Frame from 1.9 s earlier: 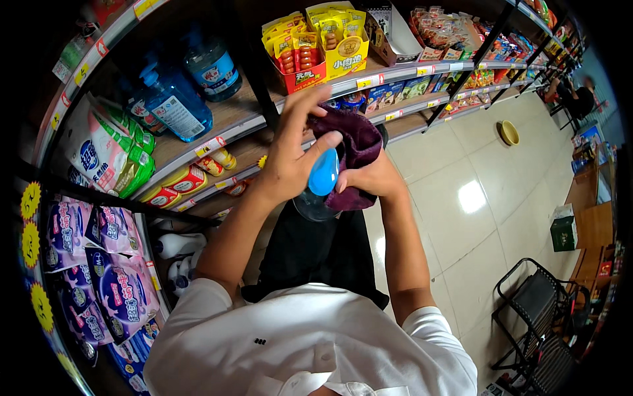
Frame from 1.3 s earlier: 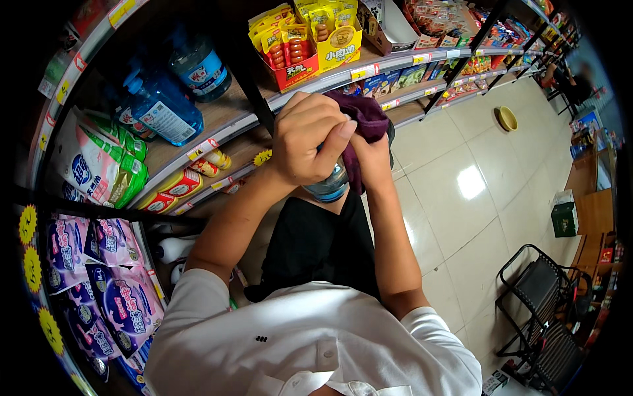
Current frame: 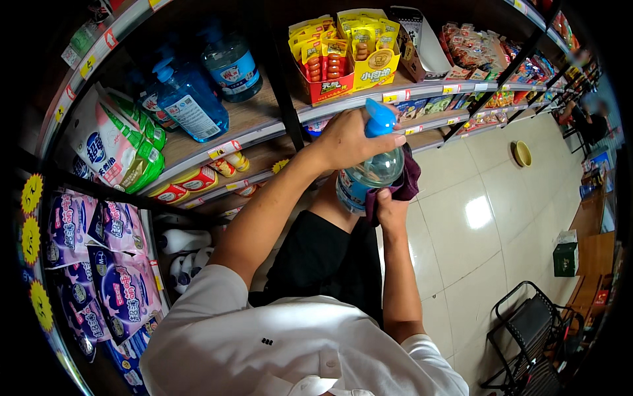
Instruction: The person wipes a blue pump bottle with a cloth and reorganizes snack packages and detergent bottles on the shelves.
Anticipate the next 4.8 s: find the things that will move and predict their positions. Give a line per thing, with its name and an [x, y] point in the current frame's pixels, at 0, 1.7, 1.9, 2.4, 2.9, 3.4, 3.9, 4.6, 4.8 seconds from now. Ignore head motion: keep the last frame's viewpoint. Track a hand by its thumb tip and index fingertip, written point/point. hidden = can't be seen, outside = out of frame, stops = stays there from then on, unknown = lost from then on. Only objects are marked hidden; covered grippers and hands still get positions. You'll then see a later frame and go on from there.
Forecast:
clear detergent bottle with blue pump: [370, 166] [366, 188] [362, 191] [356, 198] [355, 188] [355, 187] [358, 186] [364, 154] [364, 160]
purple cloth: [404, 180] [402, 208] [401, 209] [395, 215] [394, 205] [393, 203] [395, 204] [400, 168] [400, 165]
yellow snack box: [372, 49] [374, 45] [375, 42] [372, 29] [363, 17] stops
red box of sausage snacks: [322, 63] [322, 63] [322, 63] [322, 63] [322, 63] [348, 56] [393, 52] stops
left hand: [397, 145]/[392, 112] [360, 61]/[362, 53] [362, 46]/[362, 46] [362, 28]/[360, 27] [361, 54]/[356, 31] [344, 66]/[332, 52] [365, 60]/[358, 50] [357, 167]/[359, 109] [374, 150]/[385, 105]
right hand: [379, 191]/[394, 156] [339, 220]/[360, 192] [339, 219]/[355, 197] [331, 223]/[354, 194] [333, 216]/[350, 194] [334, 217]/[349, 193] [337, 216]/[356, 191] [351, 184]/[388, 141] [353, 190]/[383, 141]

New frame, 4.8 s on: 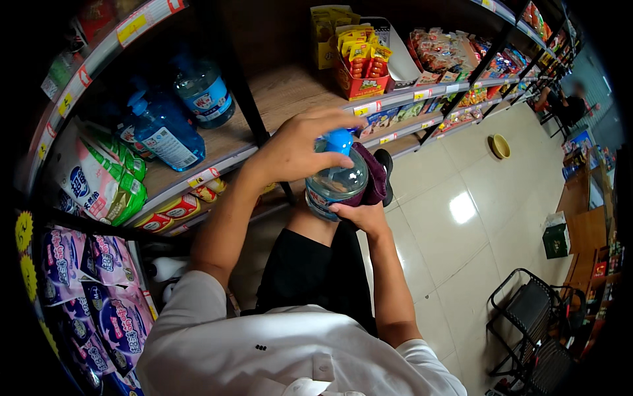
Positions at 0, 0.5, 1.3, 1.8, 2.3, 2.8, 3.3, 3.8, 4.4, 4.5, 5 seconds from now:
clear detergent bottle with blue pump: [336, 178] [324, 171] [292, 51] [288, 50] [284, 45] stops
purple cloth: [373, 178] [356, 190] [383, 227] [404, 222] [398, 213] [300, 209] [301, 213] [300, 215] [354, 208] [381, 203] [415, 170]
clear detergent bottle with blue pump: [205, 95] [205, 95] [205, 95] [205, 95] [205, 95] [205, 95] [203, 99] [214, 104] [240, 186] [275, 191] [347, 183]
left hand: [344, 170]/[352, 122] [347, 134]/[331, 128] [302, 9]/[287, 7] [295, 10]/[281, 6] [326, 120]/[333, 110] [153, 108]/[126, 108] [203, 60]/[184, 66] [205, 75]/[197, 80] [227, 138]/[223, 139] [271, 147]/[264, 146] [354, 185]/[333, 147]
right hand: [329, 208]/[354, 156] [323, 215]/[344, 168] [365, 230]/[374, 220] [386, 228]/[394, 218] [439, 214]/[398, 174] [330, 188]/[295, 183] [333, 191]/[301, 186] [330, 192]/[295, 188] [401, 197]/[354, 173] [427, 200]/[384, 169] [447, 176]/[412, 141]

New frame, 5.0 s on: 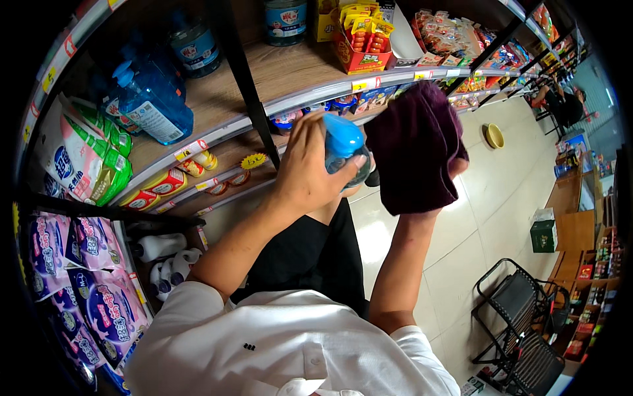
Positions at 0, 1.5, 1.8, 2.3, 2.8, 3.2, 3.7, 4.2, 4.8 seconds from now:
purple cloth: [417, 148] [350, 122] [353, 112] [354, 120] [306, 120] [339, 118] [351, 123] [341, 177] [364, 176]
clear detergent bottle with blue pump: [345, 158] [315, 135] [313, 131] [316, 143] [285, 149] [301, 140] [323, 150] [319, 142] [333, 145]
left hand: [353, 160]/[333, 119] [337, 173]/[297, 105] [343, 163]/[300, 113] [345, 178]/[307, 124] [318, 181]/[303, 139] [328, 177]/[301, 122] [337, 186]/[305, 128] [332, 173]/[295, 119] [344, 177]/[306, 127]
right hand: [451, 157]/[416, 119] [319, 144]/[327, 111] [318, 120]/[331, 108] [321, 143]/[329, 104] [285, 143]/[309, 126] [304, 145]/[318, 112] [359, 117]/[340, 112] [340, 137]/[328, 132] [369, 177]/[356, 162]

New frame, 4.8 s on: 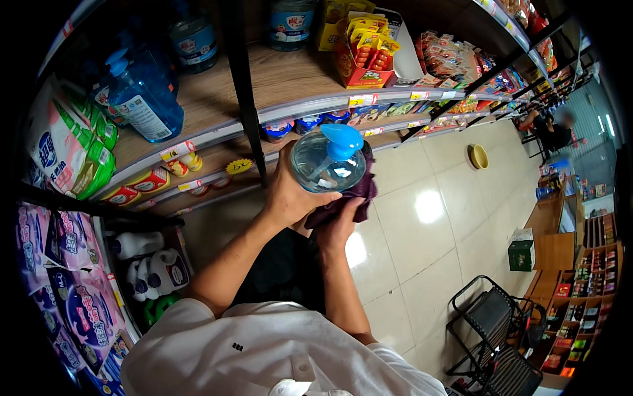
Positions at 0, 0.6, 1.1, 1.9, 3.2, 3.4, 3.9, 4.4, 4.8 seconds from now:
purple cloth: [354, 194] [354, 138] [337, 201] [352, 171] [334, 190] [336, 190] [352, 163] [325, 167] [321, 156]
clear detergent bottle with blue pump: [327, 161] [324, 165] [315, 176] [312, 183] [309, 180] [303, 168] [308, 188] [309, 203] [327, 198]
left hand: [337, 195]/[302, 141] [327, 201]/[293, 137] [331, 194]/[295, 154] [318, 185]/[319, 145] [326, 171]/[318, 147] [329, 162]/[302, 127] [331, 195]/[343, 154] [313, 189]/[325, 183] [330, 189]/[342, 184]
right hand: [359, 197]/[347, 179] [360, 133]/[342, 125] [321, 160]/[309, 156] [371, 166]/[345, 142] [333, 190]/[337, 171] [339, 200]/[344, 170] [361, 154]/[346, 136] [321, 158]/[311, 160] [313, 166]/[304, 170]

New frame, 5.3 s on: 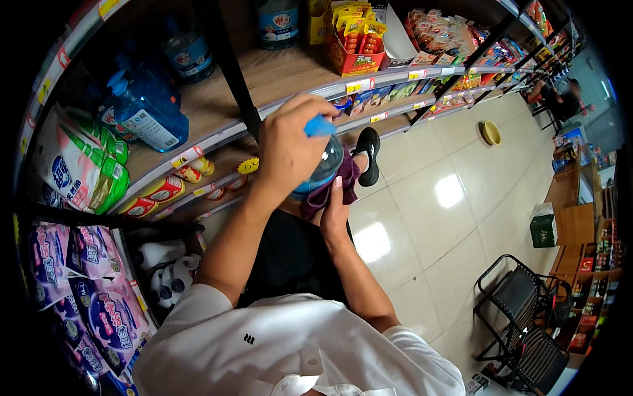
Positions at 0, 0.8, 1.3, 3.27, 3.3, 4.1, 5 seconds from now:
purple cloth: [338, 183] [338, 153] [335, 159] [317, 169] [318, 170] [357, 229] [346, 158]
clear detergent bottle with blue pump: [320, 160] [315, 172] [320, 179] [298, 204] [298, 201] [326, 192] [307, 191]
left hand: [328, 121]/[330, 111] [327, 131]/[317, 124] [323, 164]/[304, 159] [303, 217]/[260, 190] [296, 206]/[261, 181] [296, 176]/[282, 149] [284, 203]/[268, 186]
right hand: [342, 176]/[339, 160] [314, 120]/[303, 124] [331, 151]/[322, 148] [325, 166]/[304, 161] [329, 165]/[305, 156] [316, 229]/[343, 194] [327, 166]/[319, 147]

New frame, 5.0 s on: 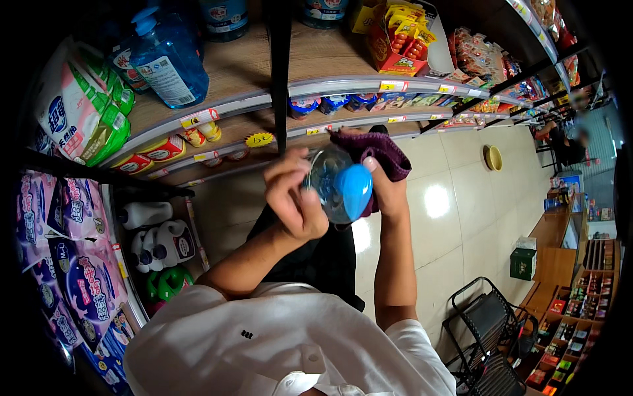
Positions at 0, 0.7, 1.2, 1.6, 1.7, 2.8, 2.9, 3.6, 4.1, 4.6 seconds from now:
purple cloth: [380, 158] [375, 147] [369, 127] [348, 146] [357, 144] [373, 142] [373, 146] [343, 130] [387, 150] [361, 144]
clear detergent bottle with blue pump: [336, 184] [336, 166] [334, 137] [310, 138] [316, 138] [333, 152] [337, 149] [339, 168] [353, 148] [325, 132]
left hand: [312, 194]/[298, 171] [339, 205]/[325, 133] [325, 179]/[335, 116] [332, 170]/[303, 127] [334, 171]/[304, 127] [359, 178]/[326, 133] [357, 177]/[319, 131] [362, 185]/[336, 137] [368, 178]/[331, 127] [346, 160]/[307, 121]
right hand: [361, 162]/[353, 140] [384, 126]/[365, 119] [375, 83]/[359, 88] [359, 112]/[349, 104] [369, 130]/[358, 119] [370, 106]/[363, 103] [372, 111]/[365, 107] [339, 141]/[353, 123] [367, 87]/[375, 100] [349, 136]/[363, 109]

